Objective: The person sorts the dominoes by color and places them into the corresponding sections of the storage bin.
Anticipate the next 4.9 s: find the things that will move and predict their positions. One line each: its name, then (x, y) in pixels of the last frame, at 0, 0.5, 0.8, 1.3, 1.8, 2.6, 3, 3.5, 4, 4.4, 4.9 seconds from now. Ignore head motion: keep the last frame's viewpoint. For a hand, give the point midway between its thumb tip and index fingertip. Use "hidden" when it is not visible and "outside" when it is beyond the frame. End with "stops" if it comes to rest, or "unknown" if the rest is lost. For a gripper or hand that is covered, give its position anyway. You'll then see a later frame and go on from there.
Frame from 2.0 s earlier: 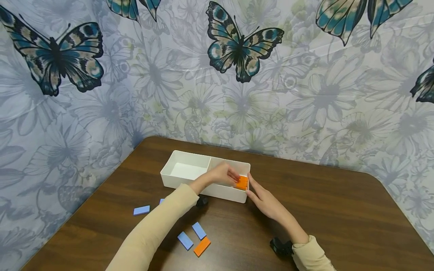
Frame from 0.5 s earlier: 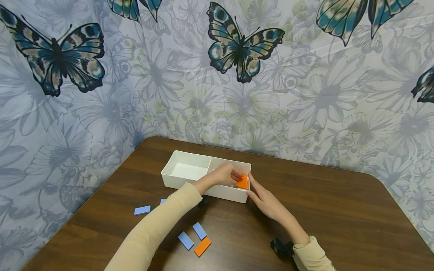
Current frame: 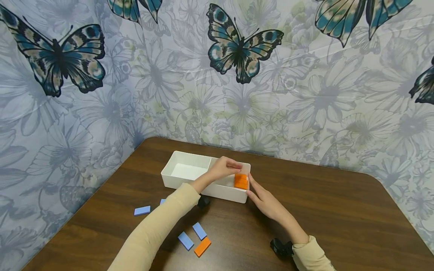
orange domino: (203, 247) (203, 247) (203, 247) (203, 247) (203, 247) (203, 247) (205, 250) (208, 246) (208, 242) (209, 241) (215, 230)
left hand: (242, 170) (240, 163) (236, 164) (226, 181) (206, 209) (203, 244) (206, 253) (206, 243) (204, 239) (205, 237) (210, 228)

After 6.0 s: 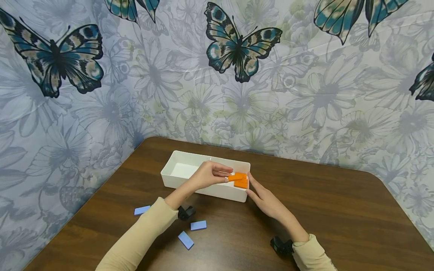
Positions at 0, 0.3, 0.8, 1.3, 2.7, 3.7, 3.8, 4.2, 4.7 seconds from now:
orange domino: (235, 178) (238, 177) (238, 183) stops
left hand: (230, 176) (232, 175) (234, 183) (235, 185) (239, 186) (242, 186) (242, 186) (245, 177) (229, 173)

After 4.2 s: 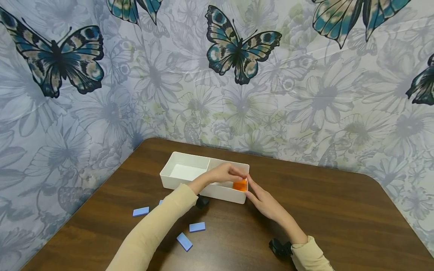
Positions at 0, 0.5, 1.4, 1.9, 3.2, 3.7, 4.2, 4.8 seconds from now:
blue domino: (197, 227) (197, 227) (197, 227) (197, 227) (201, 224) (201, 222) (197, 210) (192, 175)
left hand: (244, 179) (229, 175) (192, 222) (193, 230) (196, 224) (197, 220) (191, 207) (185, 173)

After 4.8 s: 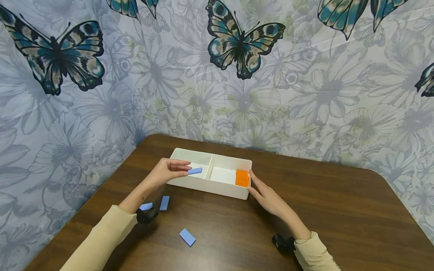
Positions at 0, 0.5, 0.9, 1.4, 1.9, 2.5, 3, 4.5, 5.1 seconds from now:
blue domino: (195, 171) (201, 162) (202, 165) stops
left hand: (188, 170) (195, 160) (197, 162) (200, 165) (200, 166) (199, 165) (200, 165) (157, 185) (144, 205)

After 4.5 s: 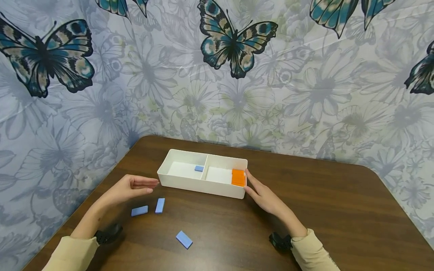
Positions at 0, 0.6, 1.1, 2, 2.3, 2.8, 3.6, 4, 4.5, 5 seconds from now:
blue domino: (140, 211) (140, 211) (140, 211) (145, 205) (145, 204) (146, 203) (147, 198) (152, 187) (167, 174) (179, 166)
left hand: (152, 187) (139, 209) (137, 210) (139, 204) (140, 204) (140, 203) (141, 197) (146, 187) (161, 174) (174, 165)

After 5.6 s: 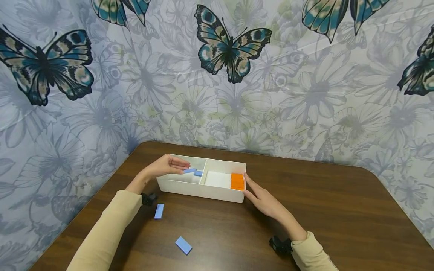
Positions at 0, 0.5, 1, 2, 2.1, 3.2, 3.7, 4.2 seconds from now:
blue domino: (190, 171) (194, 174) (196, 176) stops
left hand: (186, 170) (191, 172) (193, 176) (195, 176) (195, 176) (196, 172) (193, 163) (181, 163)

